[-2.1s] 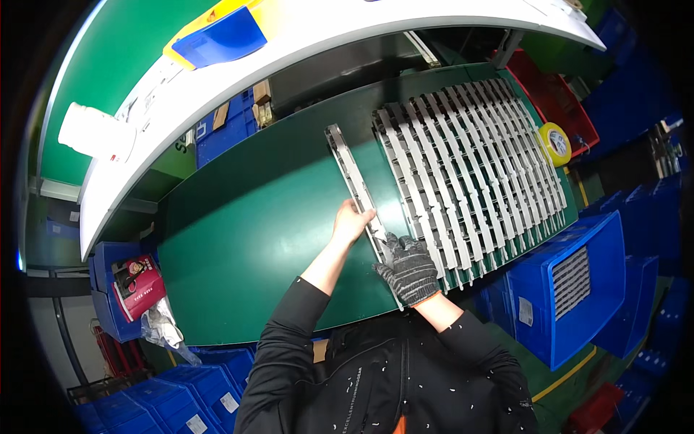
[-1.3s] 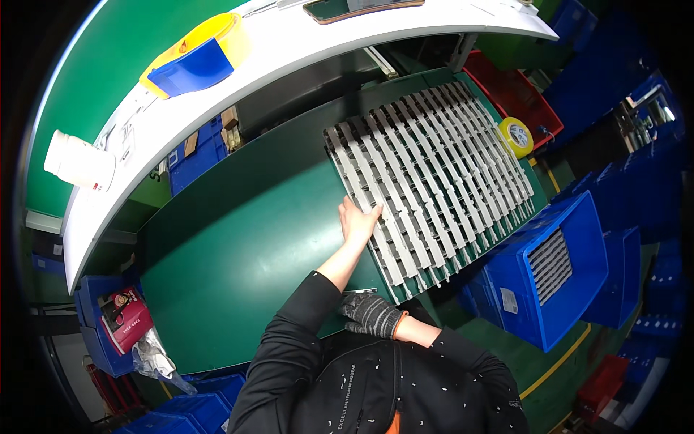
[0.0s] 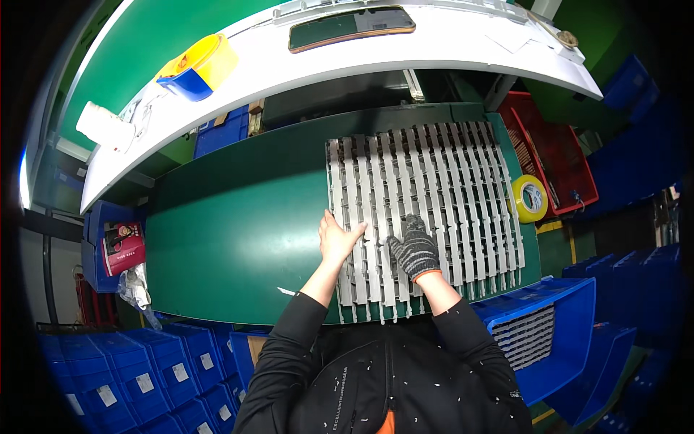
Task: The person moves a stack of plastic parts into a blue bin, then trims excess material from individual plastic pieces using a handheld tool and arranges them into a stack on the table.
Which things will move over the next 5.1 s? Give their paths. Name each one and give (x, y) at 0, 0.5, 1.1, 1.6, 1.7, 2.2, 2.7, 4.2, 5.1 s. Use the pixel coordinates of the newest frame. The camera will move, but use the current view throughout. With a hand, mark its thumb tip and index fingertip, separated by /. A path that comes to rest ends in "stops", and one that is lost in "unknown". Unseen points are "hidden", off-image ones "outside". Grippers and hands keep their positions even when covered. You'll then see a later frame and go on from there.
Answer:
stack of grey plastic strips: (368, 216) (342, 226) (347, 225) (452, 241) (493, 273) (540, 354) (519, 353) (527, 352) (527, 352)
stack of grey plastic strips: (439, 205) (439, 205) (439, 205) (439, 205) (439, 205) (439, 205) (439, 205) (449, 213) (410, 214)
left hand: (363, 227)/(323, 211) (330, 244)/(303, 233) (332, 239)/(310, 227) (423, 268)/(401, 226) (464, 291)/(451, 246) (533, 346)/(546, 319) (509, 346)/(515, 325) (405, 239)/(390, 224) (388, 232)/(376, 220)
right hand: (392, 239)/(412, 215) (366, 243)/(393, 217) (366, 245)/(396, 219) (472, 286)/(505, 265) (498, 315)/(528, 302) (525, 369)/(534, 378) (513, 367)/(515, 380) (457, 227)/(472, 209) (425, 227)/(451, 213)

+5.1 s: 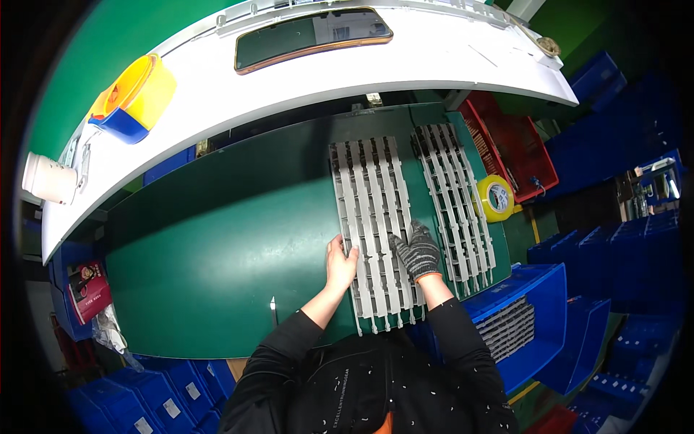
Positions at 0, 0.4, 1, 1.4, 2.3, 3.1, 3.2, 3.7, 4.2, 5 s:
stack of grey plastic strips: (375, 228) (367, 226) (477, 250) (523, 321) (488, 300) (503, 309) (503, 309) hidden hidden hidden
left hand: (354, 248)/(339, 236) (338, 252)/(323, 234) (438, 263)/(431, 237) (513, 306)/(519, 289) (478, 288)/(479, 273) (527, 344)/(528, 342) (550, 375)/(551, 377) outside (232, 328)/(217, 297) (224, 336)/(201, 299)
right hand: (392, 239)/(417, 221) (379, 249)/(412, 225) (471, 282)/(497, 274) (512, 330)/(516, 339) (480, 318)/(479, 319) (482, 336)/(480, 335) (474, 337)/(473, 335) (404, 343)/(401, 342) (337, 388)/(338, 385) (351, 397)/(352, 393)

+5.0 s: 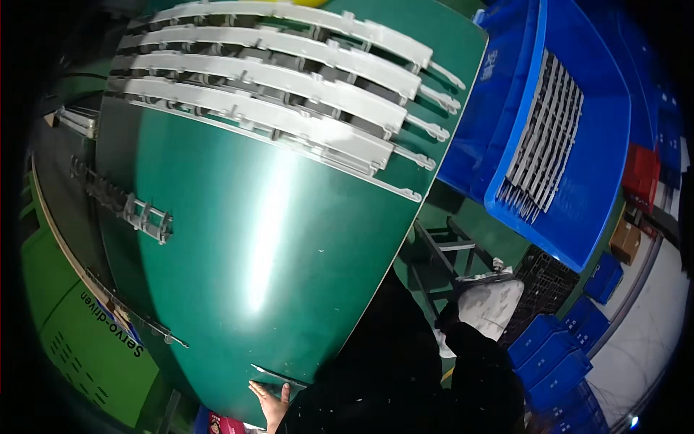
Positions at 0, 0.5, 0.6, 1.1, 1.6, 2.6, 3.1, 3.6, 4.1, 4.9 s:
left hand: (288, 387)/(248, 382) (304, 375)/(253, 372) (292, 382)/(265, 379) (295, 368)/(266, 387) (302, 372)/(256, 374) (264, 388)/(259, 379) outside outside outside outside
right hand: (441, 314)/(440, 306) (447, 258)/(444, 249) (431, 255)/(428, 245) (417, 246)/(414, 236) (441, 233)/(434, 223) (412, 228)/(404, 220) (424, 205)/(415, 197) (451, 153)/(437, 146) (446, 165)/(431, 157) (445, 179)/(438, 171)

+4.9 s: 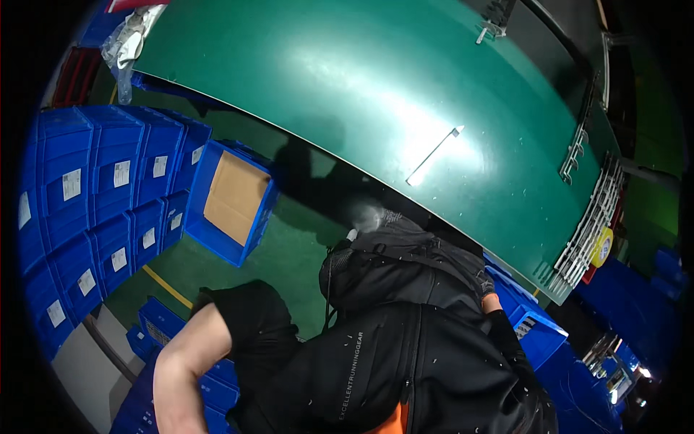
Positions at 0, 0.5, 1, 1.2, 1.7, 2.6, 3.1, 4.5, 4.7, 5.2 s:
slim metal trimming knife: (434, 155) (434, 155) (434, 155) (434, 155) (434, 155) (434, 155) (434, 155) (434, 155) (435, 144) (518, 221)
left hand: outside outside outside outside outside (265, 217)/(277, 213) (324, 248)/(324, 255) (383, 157)/(370, 145) (386, 155)/(375, 155) (471, 234)/(472, 223)
right hand: (469, 280)/(468, 274) (460, 276)/(459, 270) (463, 280)/(461, 274) (461, 276)/(462, 271) (457, 273)/(456, 269) (467, 265)/(465, 263) (449, 264)/(449, 260) (495, 271)/(493, 258) (499, 256)/(497, 244) (484, 218)/(477, 206)

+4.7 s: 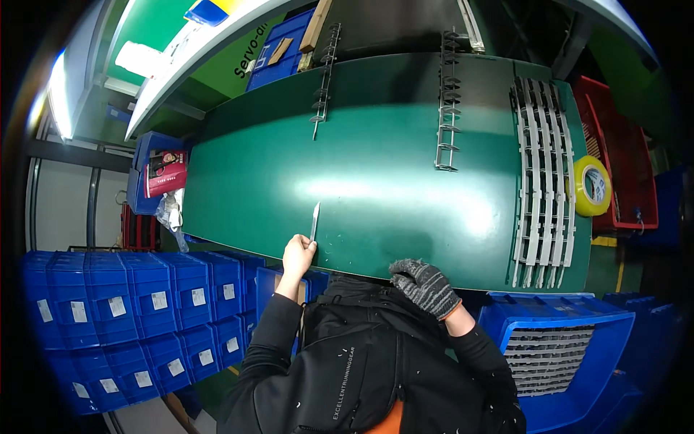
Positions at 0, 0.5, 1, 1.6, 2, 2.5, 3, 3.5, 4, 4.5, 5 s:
slim metal trimming knife: (314, 225) (388, 244) (413, 260) (451, 285) (480, 304) (402, 241) (429, 256) (441, 138) (412, 189) (375, 252) (343, 186)
grey ribbed plastic strip: (326, 79) (326, 79) (326, 79) (326, 79) (326, 79) (326, 79) (326, 79) (328, 74) (334, 143) (343, 199) (329, 234)
grey ribbed plastic strip: (448, 100) (448, 100) (448, 100) (448, 100) (448, 100) (448, 100) (448, 100) (441, 82) (350, 137) (298, 210) (298, 210)
left hand: (313, 243)/(306, 246) (381, 272)/(379, 263) (309, 139)/(309, 141) (283, 131)/(289, 135) (472, 251)/(476, 215) (253, 287)/(240, 295) (318, 248)/(297, 232) (333, 134)/(318, 110) (348, 240)/(343, 219) (343, 208)/(328, 193) (313, 278)/(316, 261)
right hand: (397, 280)/(395, 271) (380, 255)/(377, 248) (259, 291)/(262, 267) (267, 335)/(261, 322) (472, 302)/(450, 298) (395, 251)/(389, 258) (422, 256)/(410, 260) (436, 150)/(452, 137) (369, 232)/(381, 216) (377, 260)/(376, 260) (344, 192)/(343, 195)

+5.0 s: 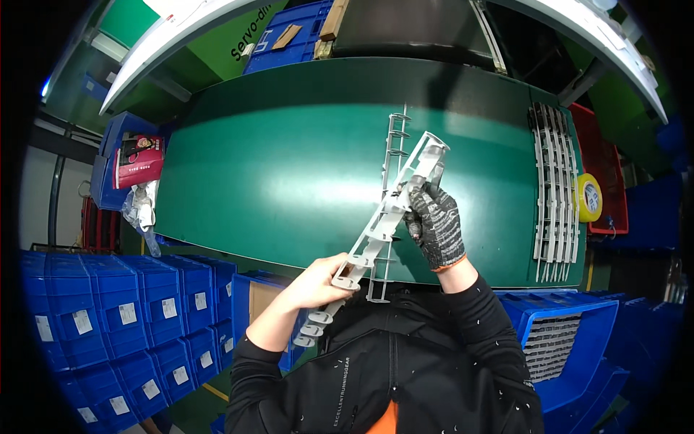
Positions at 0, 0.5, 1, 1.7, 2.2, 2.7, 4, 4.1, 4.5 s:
slim metal trimming knife: (425, 187) (424, 214) (402, 221) (390, 249) (427, 228) hidden (459, 204) (448, 200) (465, 198)
grey ribbed plastic strip: (376, 239) (354, 258) (360, 263) (360, 254) (358, 257) (401, 244) (378, 239) (393, 235) (396, 241)
left hand: (356, 289)/(357, 269) (355, 259)/(370, 248) (358, 262)/(372, 252) (357, 258)/(372, 254) (358, 256)/(375, 257) (343, 262)/(380, 258) (375, 218)/(394, 209) (387, 218)/(408, 207) (356, 228)/(384, 232)
right hand: (413, 193)/(406, 196) (423, 220)/(415, 221) (414, 234)/(413, 229) (401, 256)/(403, 250) (424, 236)/(422, 235) (457, 193)/(429, 197) (443, 215)/(425, 196) (441, 199)/(422, 178) (457, 174)/(432, 167)

